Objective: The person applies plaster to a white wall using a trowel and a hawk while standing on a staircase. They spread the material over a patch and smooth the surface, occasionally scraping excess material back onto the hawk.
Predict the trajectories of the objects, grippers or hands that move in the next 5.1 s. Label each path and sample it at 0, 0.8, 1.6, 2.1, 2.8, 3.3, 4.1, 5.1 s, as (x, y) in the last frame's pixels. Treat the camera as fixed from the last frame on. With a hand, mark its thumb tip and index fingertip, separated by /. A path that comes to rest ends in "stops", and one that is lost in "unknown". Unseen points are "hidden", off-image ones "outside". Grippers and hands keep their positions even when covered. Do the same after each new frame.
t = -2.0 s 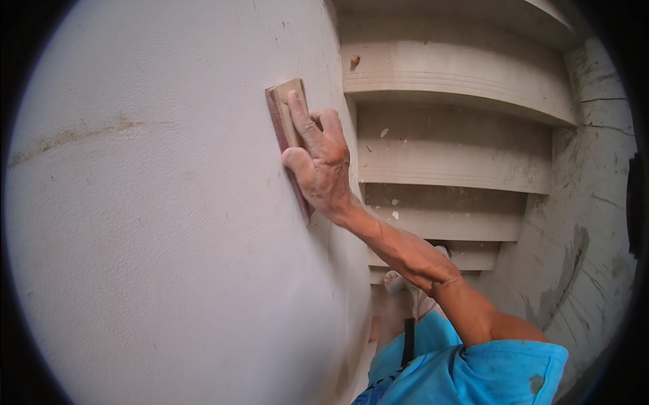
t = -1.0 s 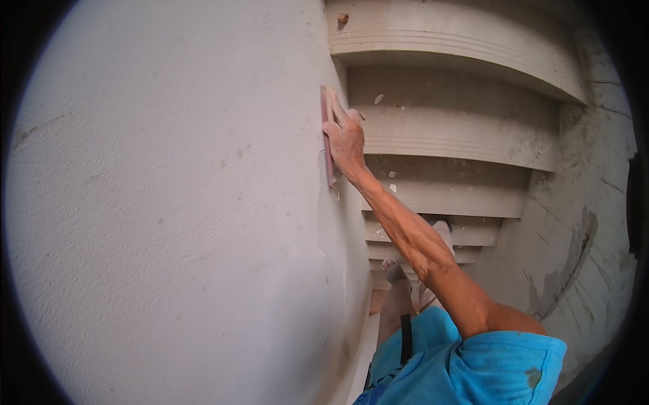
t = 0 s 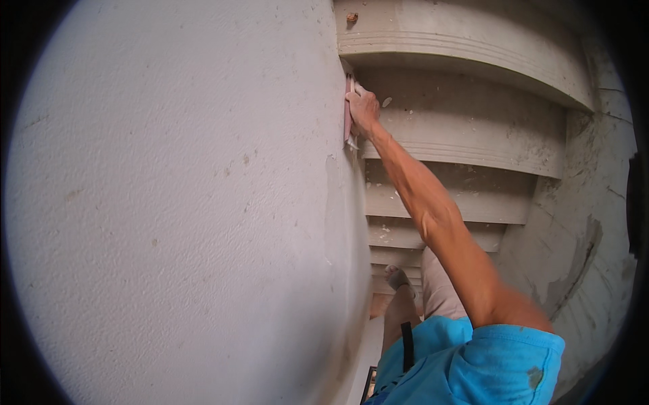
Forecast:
wooden sanding block with reddish sandpaper: (350, 109) (350, 101) (345, 95) (339, 131) (245, 225) (344, 142) (346, 116) (351, 102)
right hand: (347, 94)/(352, 84) (346, 84)/(347, 76) (341, 81)/(350, 72) (331, 120)/(344, 93) (251, 249)/(229, 183) (339, 128)/(348, 104) (344, 105)/(351, 89) (352, 83)/(354, 78)

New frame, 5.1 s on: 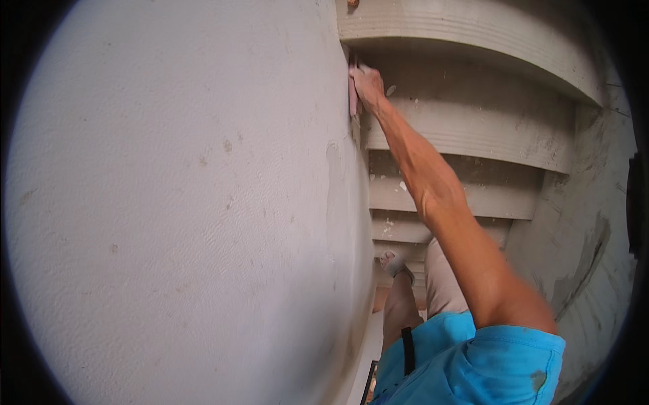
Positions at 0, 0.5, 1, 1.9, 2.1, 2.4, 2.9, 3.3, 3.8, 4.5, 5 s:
wooden sanding block with reddish sandpaper: (354, 89) (354, 166) (357, 167) (347, 195) (312, 205) (344, 174) (341, 157) (193, 304) (91, 345) hidden outside
right hand: (354, 69)/(356, 65) (355, 149)/(360, 130) (355, 153)/(357, 141) (345, 185)/(355, 158) (308, 218)/(316, 164) (338, 166)/(349, 134) (331, 148)/(345, 109) (211, 326)/(169, 283) unknown

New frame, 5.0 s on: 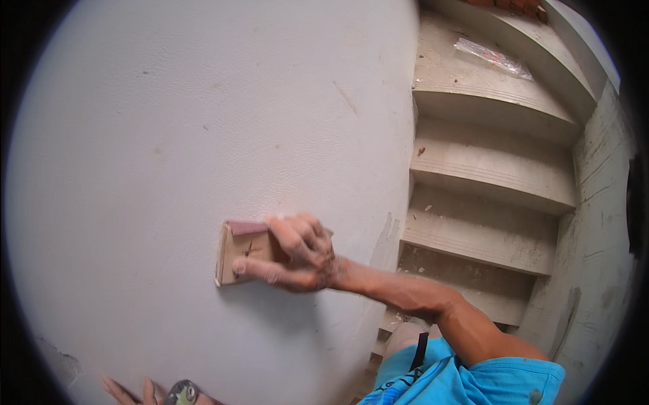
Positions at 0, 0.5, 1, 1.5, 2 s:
wooden sanding block with reddish sandpaper: (256, 253) (379, 234) (370, 245) (363, 196) (365, 87)
left hand: outside/(116, 388) outside/(130, 390) (162, 399)/(134, 385) unknown
right hand: (255, 266)/(241, 255) (381, 222)/(394, 203) (368, 236)/(384, 213) (359, 190)/(371, 159) (365, 85)/(373, 68)

